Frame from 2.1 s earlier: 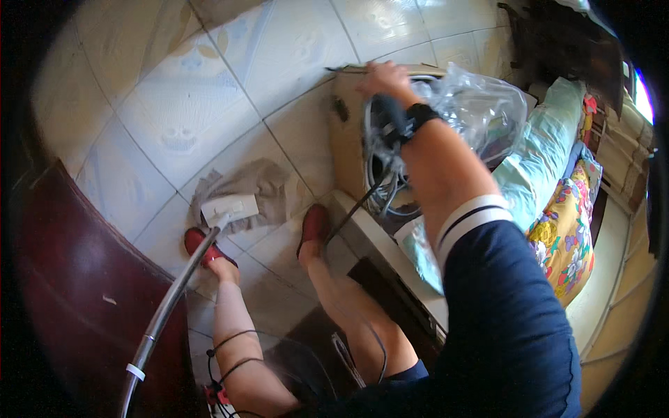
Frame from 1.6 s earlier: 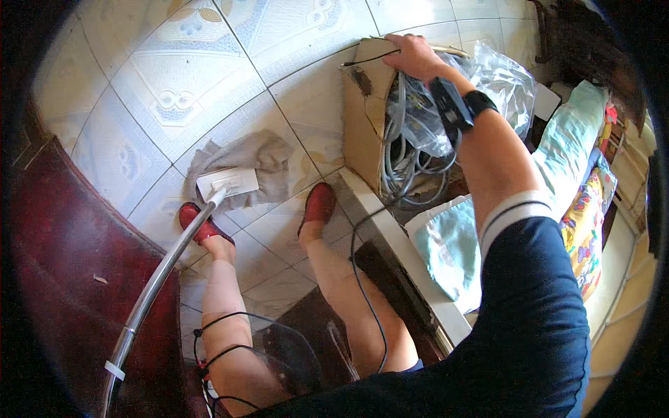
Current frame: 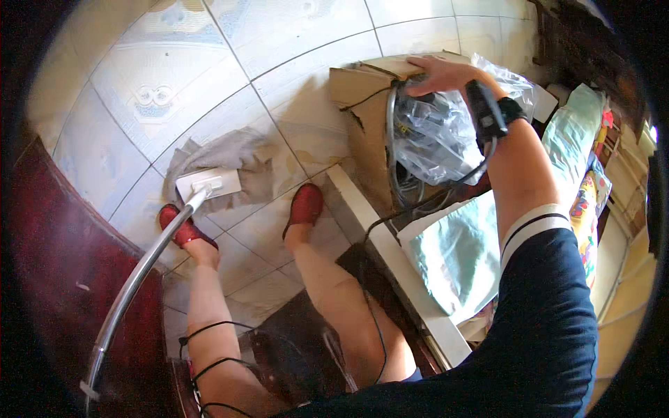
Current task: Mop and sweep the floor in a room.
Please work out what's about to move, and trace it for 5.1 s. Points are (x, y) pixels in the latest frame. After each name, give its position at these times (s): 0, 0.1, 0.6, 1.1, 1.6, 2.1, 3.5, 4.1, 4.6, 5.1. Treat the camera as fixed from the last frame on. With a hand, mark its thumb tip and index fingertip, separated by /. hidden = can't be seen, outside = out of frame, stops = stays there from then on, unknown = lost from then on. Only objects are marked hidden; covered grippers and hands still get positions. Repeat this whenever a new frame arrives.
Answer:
cardboard box of cables and plastic wrap: (410, 131) (408, 131) (408, 178) (401, 177) (419, 166) (435, 164) hidden hidden hidden hidden
flat mop with grey cloth: (207, 188) (205, 190) (206, 188) (204, 188) (206, 187) (204, 189) hidden hidden hidden (496, 217)
right hand: (408, 92)/(407, 62) (409, 93)/(406, 62) (418, 161)/(398, 144) (412, 148)/(388, 137) (380, 186)/(370, 176) (347, 145)/(334, 138) (332, 416)/(325, 404) outside (187, 409)/(180, 404) (290, 288)/(280, 272)

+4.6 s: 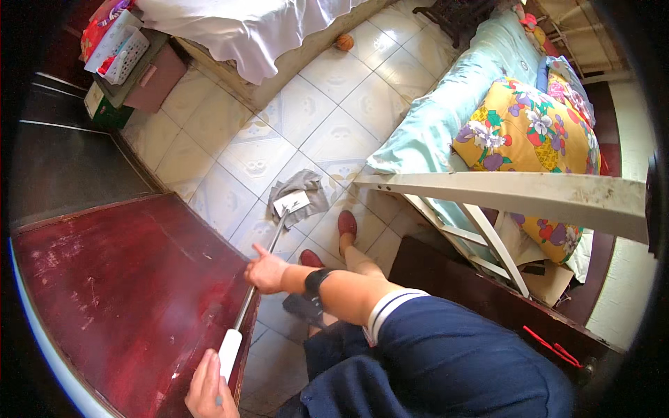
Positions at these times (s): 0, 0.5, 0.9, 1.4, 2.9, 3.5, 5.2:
flat mop with grey cloth: (290, 206) (358, 119) (391, 94) (305, 178) (226, 191) (187, 106) (242, 261)
left hand: (224, 381)/(213, 359) (298, 285)/(285, 263) (335, 203)/(328, 182) (243, 386)/(232, 367) (324, 372)/(308, 363) (292, 293)/(264, 278) unknown
right hand: (259, 284)/(256, 279) (330, 204)/(324, 198) (367, 156)/(368, 148) (271, 298)/(268, 294) (280, 296)/(274, 291) (257, 176)/(263, 168) (349, 325)/(343, 312)

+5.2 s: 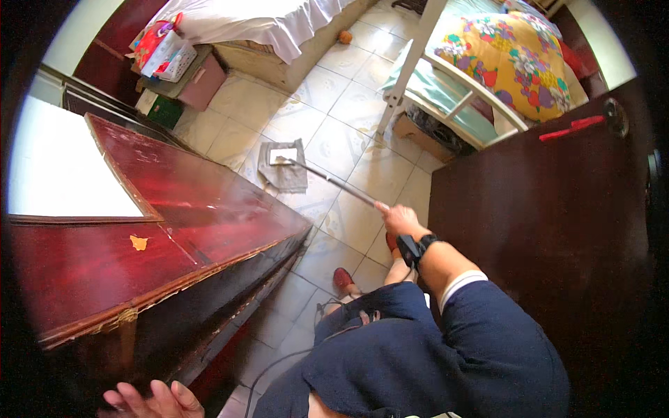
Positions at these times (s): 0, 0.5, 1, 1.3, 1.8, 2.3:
flat mop with grey cloth: (285, 160) (352, 139) (363, 208) (362, 272) (343, 245) (344, 271)
left hand: (173, 388)/(149, 377) (163, 400)/(142, 380) unknown
right hand: (388, 217)/(379, 205) (402, 224)/(403, 210) (404, 316)/(408, 302) (405, 380)/(409, 366) (391, 331)/(394, 319) (376, 360)/(382, 347)

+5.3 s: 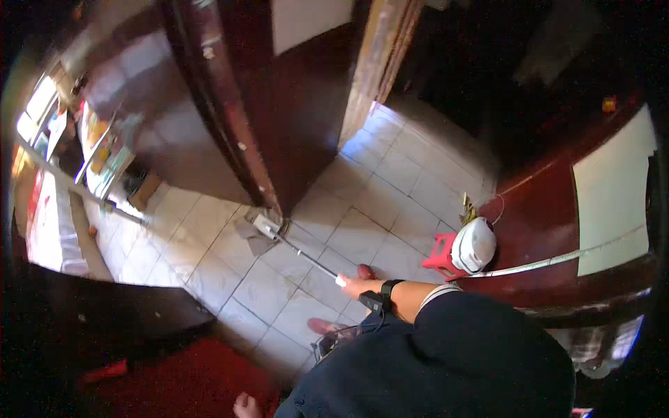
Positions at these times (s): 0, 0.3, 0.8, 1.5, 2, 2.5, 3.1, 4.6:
flat mop with grey cloth: (267, 228) (288, 242) (354, 207) (398, 116) (388, 91) (375, 95) (389, 84) (393, 73)
sheer yellow-striped door curtain: (376, 57) (376, 57) (376, 57) (376, 57) (376, 57) (376, 57) (376, 57) (351, 36)
left hand: (236, 393)/(237, 389) (271, 391)/(266, 387) (283, 342)/(278, 338) (297, 174)/(291, 172) (339, 216)/(334, 221) (362, 159)/(356, 163) (433, 177)/(430, 183) (378, 33)/(370, 25)
right hand: (339, 289)/(334, 278) (370, 285)/(363, 272) (440, 234)/(432, 225) (444, 161)/(445, 159) (413, 126)/(414, 129) (433, 122)/(425, 111) (399, 75)/(392, 79) (451, 95)/(444, 96)

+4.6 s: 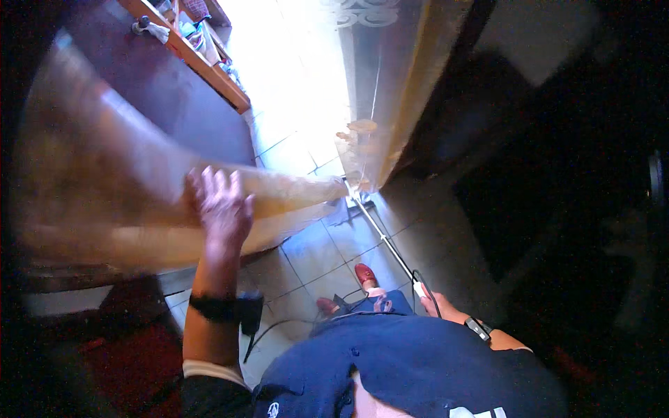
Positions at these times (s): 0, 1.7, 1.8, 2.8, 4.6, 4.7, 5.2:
flat mop with grey cloth: (358, 201) (270, 174) (273, 181) (317, 210) (256, 41) (256, 41) (248, 46)
yellow broom with red hanging loop: hidden (357, 65) (357, 65) (357, 65) (357, 65) (357, 65) outside
sheer yellow-striped door curtain: (199, 204) (179, 282) (180, 285) (192, 307) hidden hidden hidden
left hand: (250, 194)/(236, 172) (137, 271)/(102, 276) (135, 269)/(100, 274) (177, 297)/(153, 283) (248, 47)/(247, 45) (245, 44)/(243, 44) (227, 42)/(227, 39)
right hand: (423, 296)/(419, 283) (329, 276)/(329, 260) (336, 289)/(336, 273) (399, 326)/(398, 309) (262, 50)/(260, 51) (299, 24)/(299, 25) outside

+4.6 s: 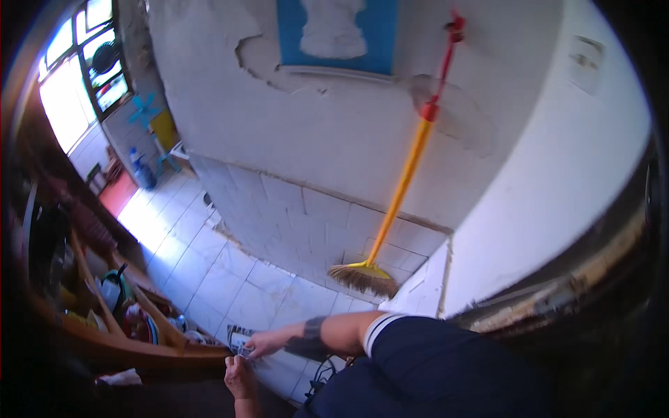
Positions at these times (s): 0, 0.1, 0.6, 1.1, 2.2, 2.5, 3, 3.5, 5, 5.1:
flat mop with grey cloth: (243, 344) (243, 345) (233, 349) (231, 354) (227, 351) (229, 350) (229, 349) (223, 338) (219, 309) (219, 309)
yellow broom with red hanging loop: (397, 199) (397, 199) (408, 204) (357, 269) (360, 319) (328, 335) (353, 325) (354, 299) (224, 283) (227, 282)
left hand: (246, 361)/(241, 360) (234, 355)/(230, 355) (199, 353)/(197, 348) (200, 361)/(199, 356) (189, 352)/(185, 345) (190, 345)/(187, 339) (185, 343)/(184, 338) (179, 324)/(179, 320) (220, 279)/(217, 274) (225, 280)/(222, 275)
right hand: (262, 354)/(254, 351) (278, 299)/(275, 298) (426, 151)/(425, 150) (403, 221)/(404, 201) (412, 326)/(409, 320) (398, 356)/(384, 347) (392, 332)/(388, 330) (392, 289)/(389, 286) (256, 245)/(254, 250) (258, 238)/(255, 242)

